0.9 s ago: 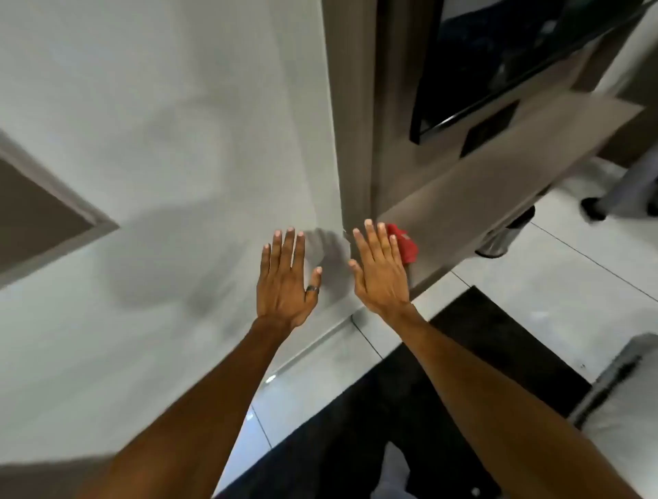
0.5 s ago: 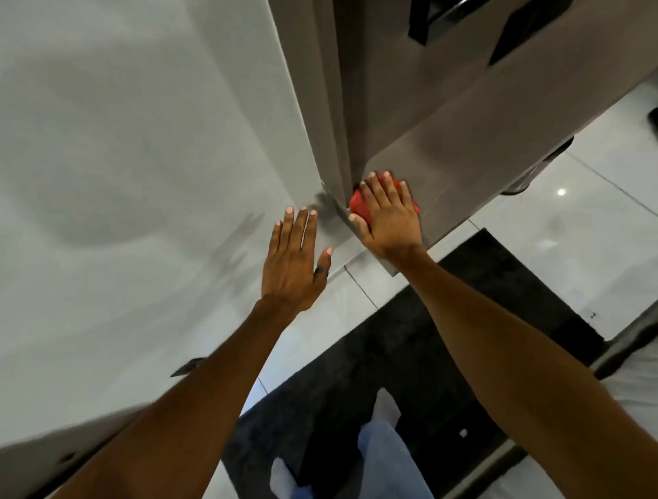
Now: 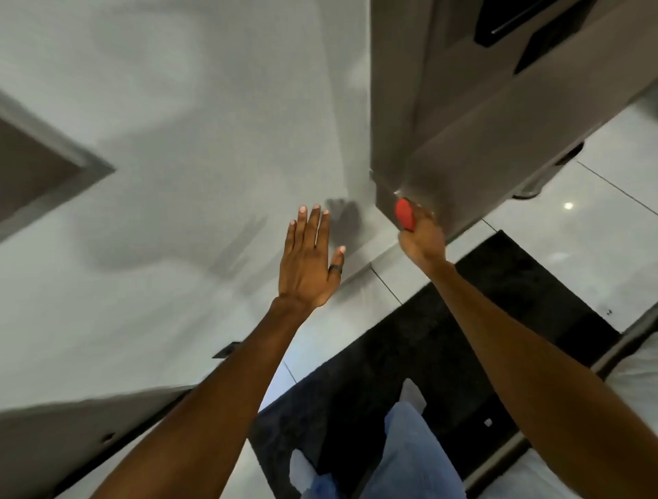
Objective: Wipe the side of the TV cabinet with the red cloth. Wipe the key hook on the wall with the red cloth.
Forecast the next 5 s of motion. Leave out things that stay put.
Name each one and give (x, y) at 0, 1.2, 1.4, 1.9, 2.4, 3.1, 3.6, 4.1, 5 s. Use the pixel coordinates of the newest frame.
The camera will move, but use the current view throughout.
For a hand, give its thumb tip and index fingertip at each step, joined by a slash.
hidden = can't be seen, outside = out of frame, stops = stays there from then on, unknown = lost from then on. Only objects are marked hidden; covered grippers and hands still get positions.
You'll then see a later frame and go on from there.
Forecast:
red cloth: (405, 214) outside outside outside outside outside outside outside outside
left hand: (343, 246)/(322, 212) outside outside outside outside outside outside outside outside
right hand: (404, 232)/(404, 217) outside outside outside outside outside outside outside outside

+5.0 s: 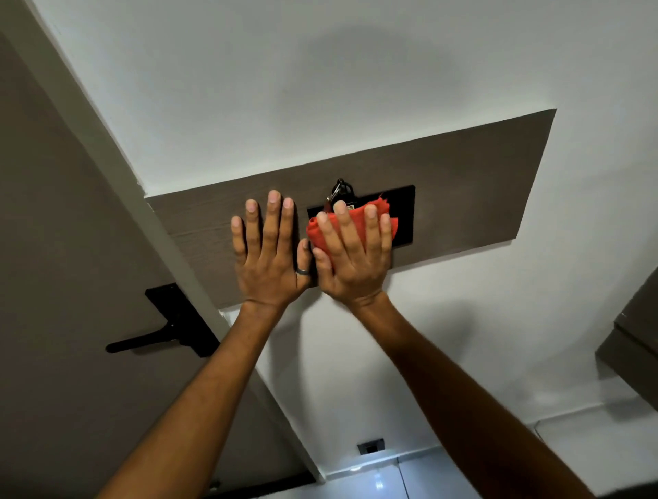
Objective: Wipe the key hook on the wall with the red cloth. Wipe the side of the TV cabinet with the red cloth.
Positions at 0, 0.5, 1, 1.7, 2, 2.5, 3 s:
red cloth: (353, 226) (354, 235) (370, 234) (398, 203) (445, 145) (553, 244) outside
left hand: (299, 238)/(277, 200) (298, 238)/(280, 200) (298, 236)/(279, 198) (296, 230)/(280, 191) (308, 209)/(287, 169) (518, 258)/(507, 214) outside/(623, 309)
right hand: (324, 241)/(332, 204) (327, 254)/(318, 224) (344, 249)/(344, 214) (375, 212)/(374, 174) (420, 161)/(423, 115) (563, 234)/(574, 209) outside

